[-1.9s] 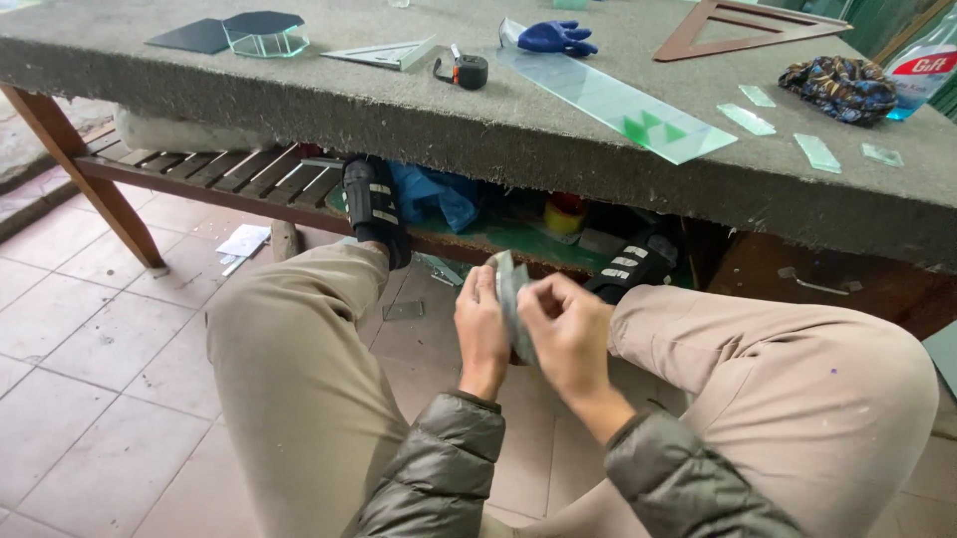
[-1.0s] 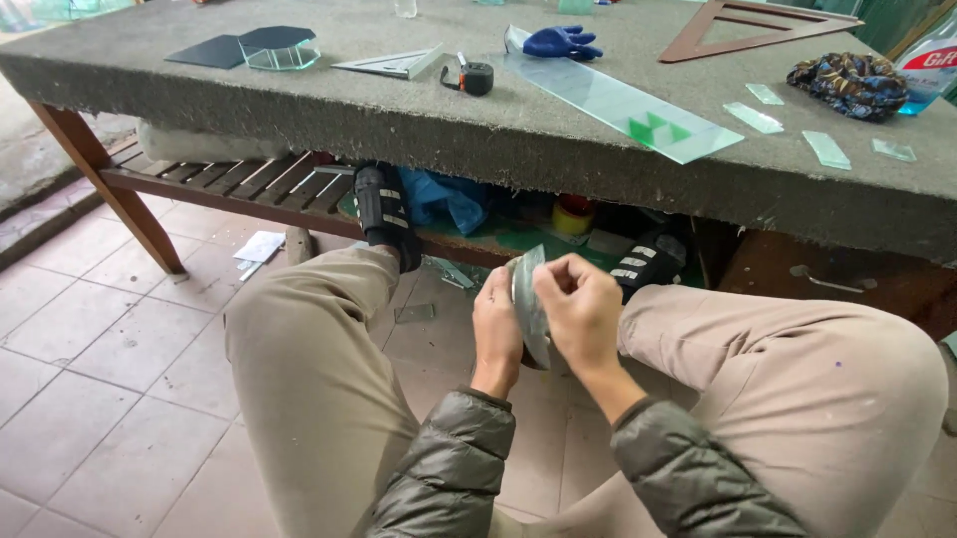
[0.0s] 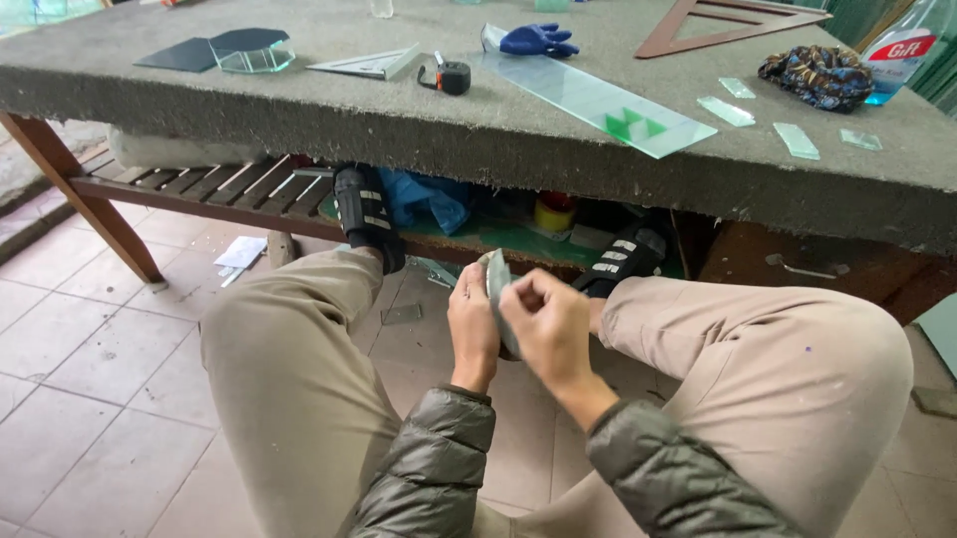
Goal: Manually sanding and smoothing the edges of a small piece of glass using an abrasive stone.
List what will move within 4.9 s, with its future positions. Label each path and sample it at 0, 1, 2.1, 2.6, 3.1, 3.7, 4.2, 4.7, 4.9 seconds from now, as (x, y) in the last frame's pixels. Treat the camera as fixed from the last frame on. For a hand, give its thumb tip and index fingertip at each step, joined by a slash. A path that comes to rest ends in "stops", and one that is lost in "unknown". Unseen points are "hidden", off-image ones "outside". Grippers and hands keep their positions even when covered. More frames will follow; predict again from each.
gray half-round abrasive stone: (496, 296) (476, 287) (480, 293) (505, 297) (494, 294) (485, 290) (491, 296) (493, 307) (493, 310)
small rectangular glass piece: (505, 302) (511, 289) (504, 324) (558, 241) (543, 252) (534, 265) (536, 268) (522, 285) (508, 294)
left hand: (477, 264)/(495, 259) (449, 259)/(462, 250) (466, 256)/(494, 251) (465, 246)/(500, 247) (452, 258)/(483, 262) (447, 248)/(493, 261) (452, 253)/(493, 270) (466, 259)/(505, 278) (468, 261)/(507, 280)
right hand: (512, 287)/(511, 301) (519, 269)/(514, 271) (507, 295)/(505, 303) (566, 228)/(565, 234) (557, 238)/(561, 243) (540, 259)/(553, 238) (533, 264)/(549, 252) (528, 263)/(540, 259) (523, 269)/(535, 264)

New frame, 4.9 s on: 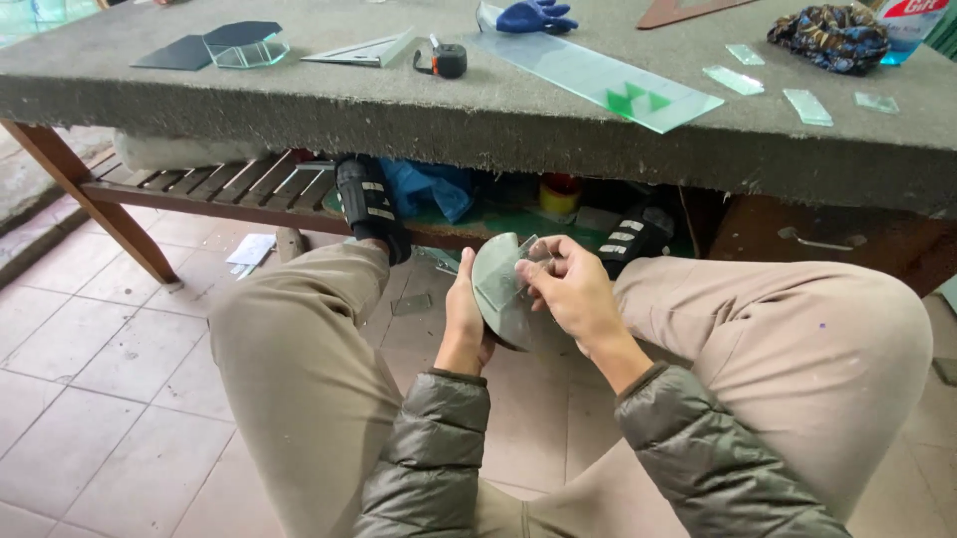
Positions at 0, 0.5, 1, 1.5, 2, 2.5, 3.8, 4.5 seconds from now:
gray half-round abrasive stone: (498, 290) (481, 272) (487, 269) (494, 276) (479, 272) (475, 275) (498, 279) (511, 287)
small rectangular glass piece: (513, 273) (512, 296) (510, 275) (513, 278) (500, 303) (536, 244) (543, 284) (528, 292)
left hand: (472, 242)/(512, 259) (444, 229)/(487, 240) (458, 233)/(495, 233) (456, 230)/(489, 253) (445, 241)/(479, 239) (433, 233)/(456, 240) (464, 235)/(491, 229) (485, 240)/(521, 240)
right hand: (527, 247)/(539, 242) (504, 293)/(497, 279) (511, 290)/(501, 272) (504, 302)/(497, 284) (504, 316)/(495, 293) (549, 261)/(555, 244) (532, 275)/(530, 268) (525, 277)/(530, 269)

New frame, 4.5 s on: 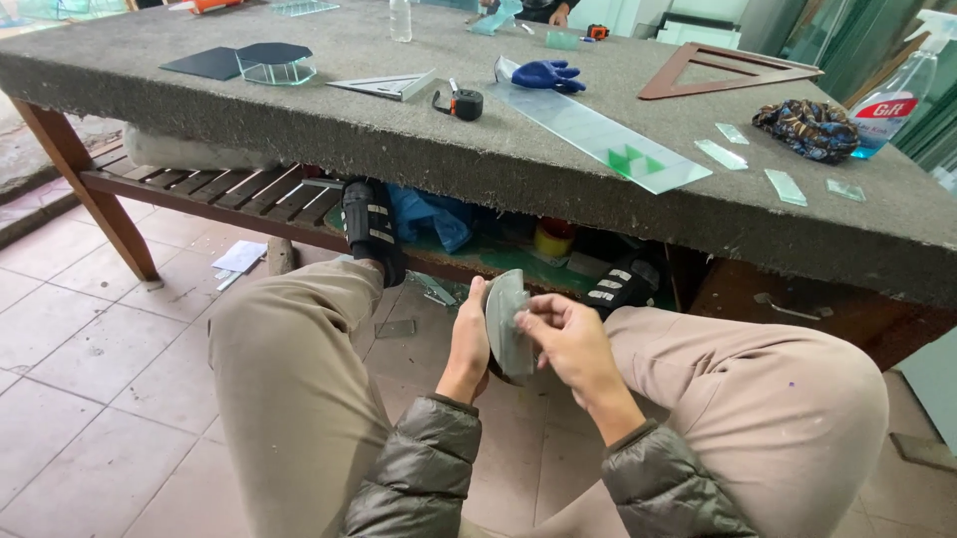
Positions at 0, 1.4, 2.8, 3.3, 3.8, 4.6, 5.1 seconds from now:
gray half-round abrasive stone: (505, 323) (504, 327) hidden hidden (443, 333) (443, 299) (451, 307)
small rectangular glass piece: (516, 332) (548, 290) (649, 117) (649, 117) (649, 117) (649, 117) hidden
small rectangular glass piece: (785, 187) (785, 187) (785, 187) (820, 165) (649, 113) (560, 157) (469, 297)
left hand: (487, 276)/(518, 280) (478, 274)/(522, 302) unknown
right hand: (519, 315)/(524, 308) (568, 281)/(577, 281) (813, 164)/(813, 172) (819, 178)/(833, 174) (657, 141)/(663, 118) (569, 173)/(567, 153) (467, 295)/(470, 298)

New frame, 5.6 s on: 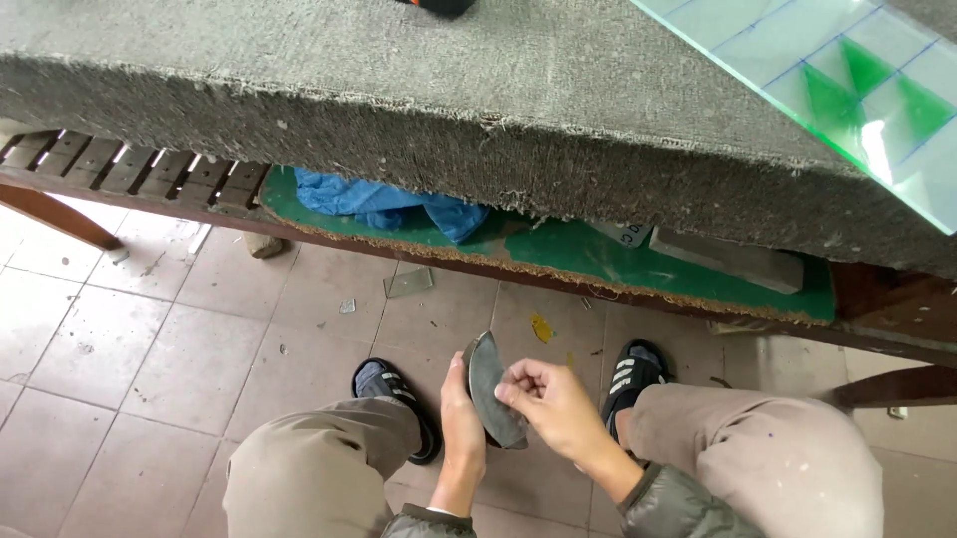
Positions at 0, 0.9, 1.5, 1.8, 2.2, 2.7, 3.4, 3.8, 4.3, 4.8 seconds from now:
small rectangular glass piece: (510, 403) (509, 404) (509, 396) (509, 377) (506, 388) (513, 383) (510, 393) (501, 388) (502, 391) (498, 397)
left hand: (454, 363)/(467, 346) (455, 369)/(458, 355) (457, 369)/(461, 357) (457, 369)/(459, 356) (459, 363)/(485, 357) (471, 367)/(491, 386) (468, 366)/(485, 387) (459, 360)/(452, 346) (458, 361)/(489, 350) (456, 371)/(450, 354)
right hand: (496, 388)/(501, 396) (497, 389)/(501, 394) (497, 388)/(501, 395) (512, 370)/(512, 374) (505, 392)/(513, 403) (515, 375)/(519, 391) (514, 377)/(519, 395) (505, 399)/(511, 419) (512, 386)/(514, 402) (503, 395)/(504, 407)

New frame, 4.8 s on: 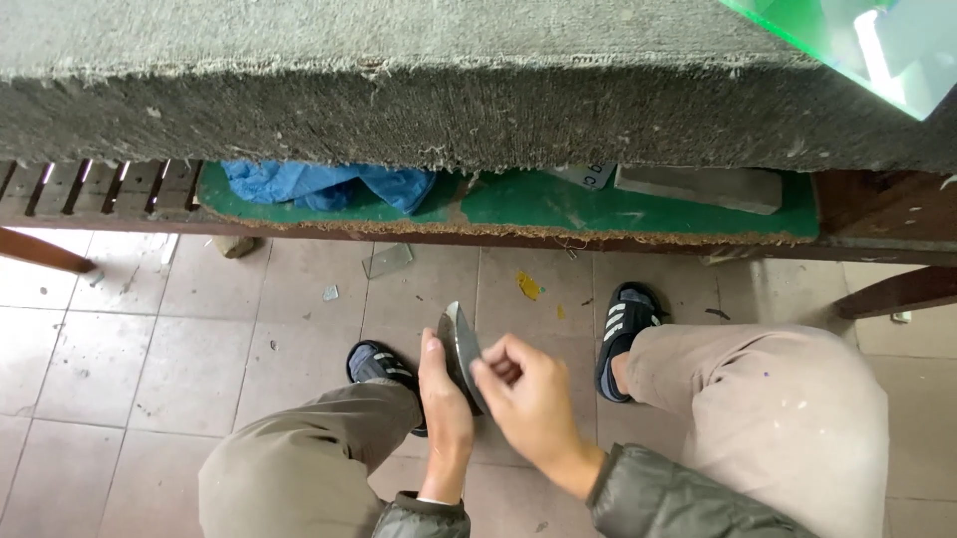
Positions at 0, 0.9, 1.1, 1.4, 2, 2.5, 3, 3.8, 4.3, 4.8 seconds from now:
small rectangular glass piece: (473, 368) (470, 352) (470, 356) (475, 353) (471, 358) (474, 355) (472, 358) (507, 329) (504, 318) (491, 336)
left hand: (428, 347)/(426, 328) (431, 340)/(459, 354) (430, 341)/(458, 355) (429, 340)/(447, 318) (432, 341)/(462, 342) (428, 346)/(455, 319) (421, 356)/(414, 333) (417, 342)/(443, 327) (429, 344)/(459, 338) (427, 344)/(458, 335)
right hand: (475, 366)/(477, 379) (477, 358)/(486, 374) (475, 361)/(487, 377) (481, 352)/(489, 368) (475, 363)/(488, 377) (482, 353)/(490, 368) (473, 362)/(479, 375) (507, 321)/(508, 322) (503, 327)/(508, 321) (483, 343)/(498, 344)

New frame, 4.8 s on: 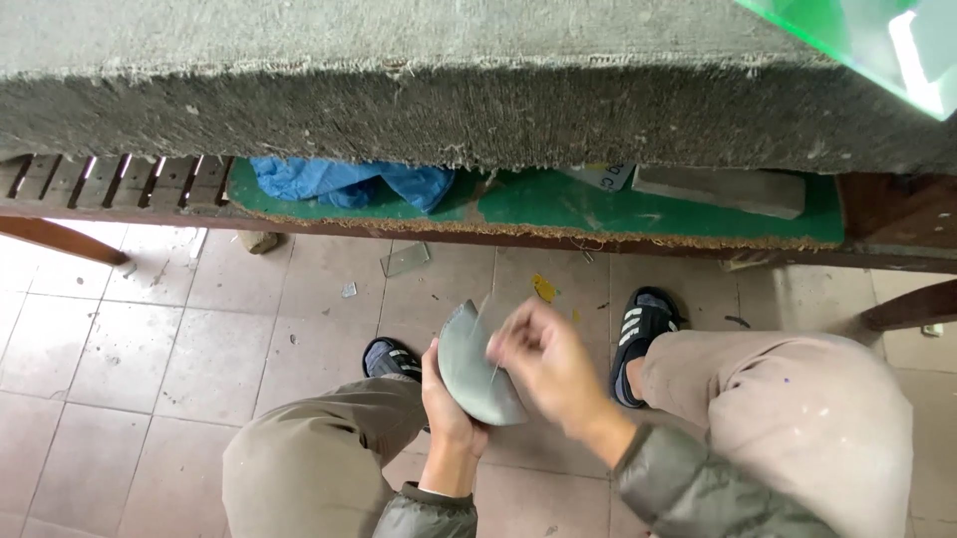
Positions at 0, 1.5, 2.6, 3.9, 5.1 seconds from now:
small rectangular glass piece: (498, 335) (484, 402) (486, 368) (502, 367) (495, 374)
left hand: (435, 342)/(466, 335) (428, 339)/(470, 341) (424, 340)/(459, 333) (460, 346)/(486, 357) (446, 340)/(446, 321)
right hand: (490, 341)/(504, 343) (498, 398)/(490, 415) (493, 364)/(504, 382) (506, 357)/(513, 370) (495, 360)/(503, 367)

